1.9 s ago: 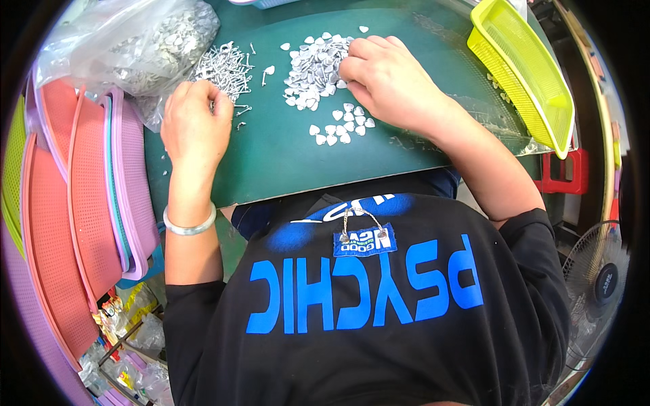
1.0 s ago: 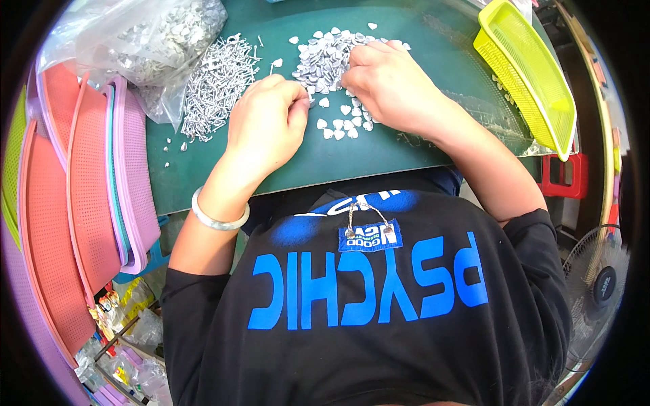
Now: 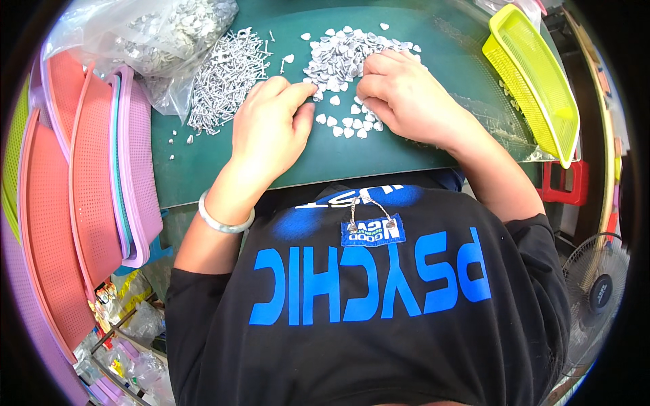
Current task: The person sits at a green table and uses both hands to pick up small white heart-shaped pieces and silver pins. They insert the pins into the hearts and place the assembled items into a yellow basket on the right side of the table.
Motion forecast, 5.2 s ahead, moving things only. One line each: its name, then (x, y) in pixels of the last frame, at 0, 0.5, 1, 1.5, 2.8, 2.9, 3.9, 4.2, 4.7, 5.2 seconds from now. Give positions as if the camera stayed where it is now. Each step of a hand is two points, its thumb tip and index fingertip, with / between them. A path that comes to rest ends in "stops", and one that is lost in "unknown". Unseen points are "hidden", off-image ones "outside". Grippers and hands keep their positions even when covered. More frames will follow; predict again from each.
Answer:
small white heart piece: hidden hidden hidden hidden hidden hidden hidden (338, 100) (337, 99) (393, 69)
left hand: (307, 107)/(310, 96) (305, 100)/(301, 99) (284, 112)/(286, 107) (297, 99)/(305, 88) (308, 117)/(304, 108) (306, 114)/(302, 107) (309, 108)/(314, 100) (305, 108)/(310, 99) (307, 108)/(312, 97) (316, 115)/(337, 103)
right hand: (370, 101)/(366, 97) (371, 99)/(358, 95) (362, 102)/(351, 98) (346, 110)/(333, 109) (328, 103)/(332, 99) (330, 102)/(333, 98) (344, 97)/(340, 91) (356, 96)/(349, 89) (344, 98)/(340, 92) (395, 60)/(373, 46)

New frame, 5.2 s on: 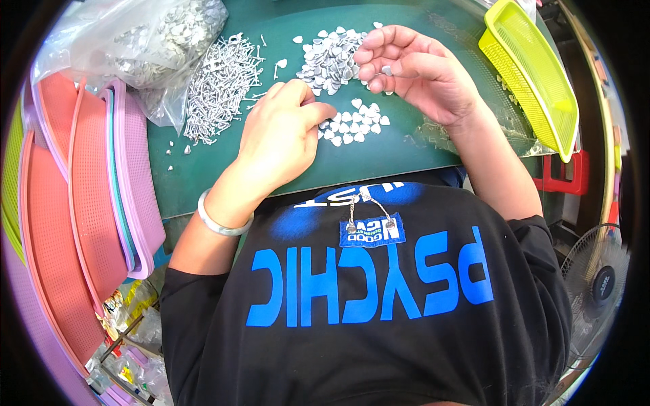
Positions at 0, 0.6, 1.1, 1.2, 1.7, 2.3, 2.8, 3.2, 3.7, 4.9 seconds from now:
left hand: (311, 119)/(331, 106) (327, 112)/(324, 100) (327, 106)/(326, 101) (324, 104)/(324, 99) (306, 107)/(310, 99) (315, 112)/(312, 106) (328, 90)/(332, 82) (323, 93)/(323, 88) (349, 87)/(351, 77) (280, 58)/(283, 52)
right hand: (388, 61)/(365, 47) (352, 94)/(349, 87) (357, 97)/(354, 91) (362, 94)/(358, 89) (366, 100)/(362, 100) (347, 89)/(347, 87) (361, 89)/(358, 87) (415, 77)/(410, 73) (413, 81)/(410, 73) (356, 53)/(347, 44)

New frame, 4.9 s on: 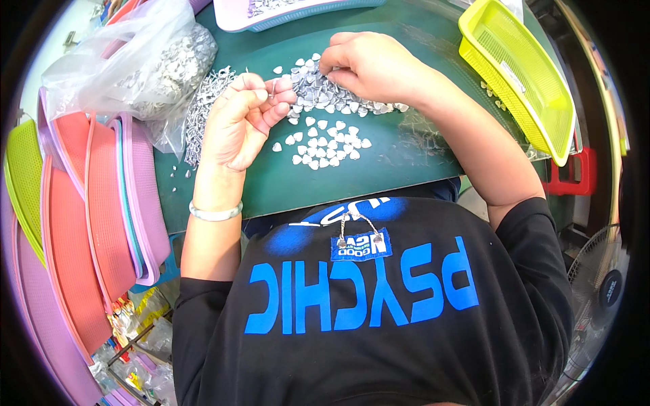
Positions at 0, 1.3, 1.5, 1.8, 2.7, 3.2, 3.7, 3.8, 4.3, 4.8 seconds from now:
small white heart piece: hidden hidden hidden hidden hidden hidden hidden hidden (397, 103) (410, 79)
small white heart piece: hidden hidden hidden hidden (279, 145) (279, 145) (279, 145) (279, 145) (279, 145) (291, 138)
left hand: (259, 91)/(261, 85) (293, 93)/(289, 87) (300, 106)/(292, 100) (308, 108)/(302, 105) (204, 111)/(208, 96) (236, 101)/(231, 91) (227, 112)/(221, 101) (240, 122)/(236, 110) (273, 147)/(272, 136) (284, 157)/(284, 142)
right hand: (333, 77)/(324, 69) (321, 89)/(317, 84) (319, 93)/(316, 86) (321, 91)/(317, 85) (328, 92)/(316, 87) (272, 78)/(272, 77) (351, 77)/(320, 74) (377, 94)/(342, 92) (394, 100)/(372, 93) (411, 60)/(388, 43)

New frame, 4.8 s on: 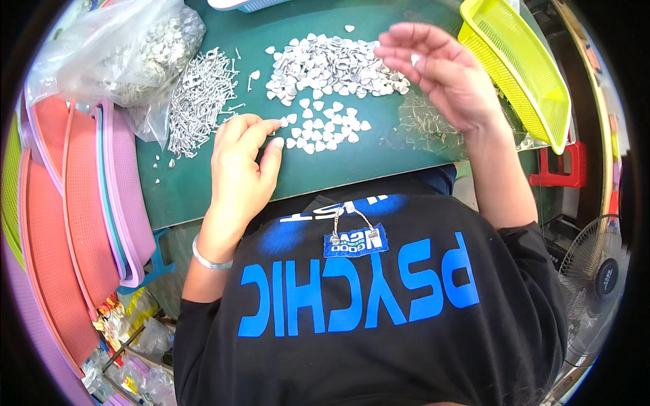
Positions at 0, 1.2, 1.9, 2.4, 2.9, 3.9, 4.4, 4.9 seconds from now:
small white heart piece: (414, 60) (360, 110) (374, 120) hidden hidden hidden hidden hidden
left hand: (276, 142)/(275, 126) (285, 145)/(288, 124) (291, 151)/(292, 125) (333, 161)/(324, 114) (331, 149)/(320, 113) (287, 112)/(288, 100) (294, 102)/(290, 100) (273, 104)/(278, 96)
right hand: (417, 41)/(391, 23) (367, 114)/(369, 109) (399, 128)/(392, 116) (361, 146)/(353, 116) (353, 132)/(345, 112) (338, 102)/(335, 99) (323, 86)/(325, 84) (312, 88)/(309, 87)

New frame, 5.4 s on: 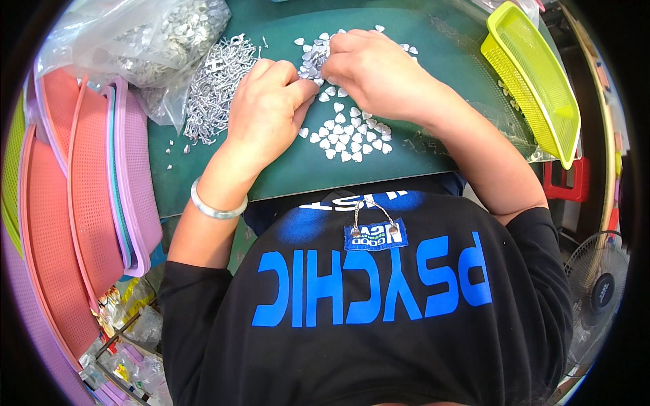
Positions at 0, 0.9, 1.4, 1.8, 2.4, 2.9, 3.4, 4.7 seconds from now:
left hand: (306, 100)/(311, 92) outside (312, 91)/(317, 84) (311, 102)/(314, 94) (311, 96)/(314, 93) (302, 98)/(309, 94) (303, 106)/(316, 98) (350, 88)/(350, 81)
right hand: (338, 79)/(332, 77) (350, 101)/(346, 93) (363, 92)/(345, 89) (369, 91)/(359, 84) (369, 90)/(364, 89) (382, 100)/(369, 95) (361, 84)/(353, 81) (373, 91)/(374, 89)

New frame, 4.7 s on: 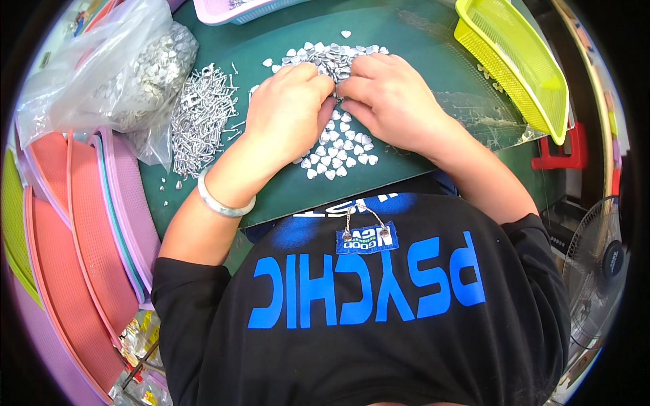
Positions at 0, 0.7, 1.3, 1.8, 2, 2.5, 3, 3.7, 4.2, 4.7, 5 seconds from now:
left hand: (325, 101)/(325, 94) (303, 103)/(304, 99) (309, 98)/(310, 88) (234, 106)/(222, 110) (229, 113)/(213, 115) (312, 106)/(306, 101) (303, 102)/(301, 99) (321, 108)/(319, 102) (309, 106)/(315, 103) (295, 111)/(309, 105) (310, 113)/(332, 106)
right hand: (348, 100)/(349, 97) (345, 101)/(343, 99) (333, 94)/(332, 91) (347, 96)/(348, 94) (350, 96)/(353, 98) (350, 91)/(346, 92) (353, 110)/(340, 108) (343, 97)/(342, 97) (366, 100)/(358, 97) (373, 121)/(358, 113) (373, 111)/(362, 103)

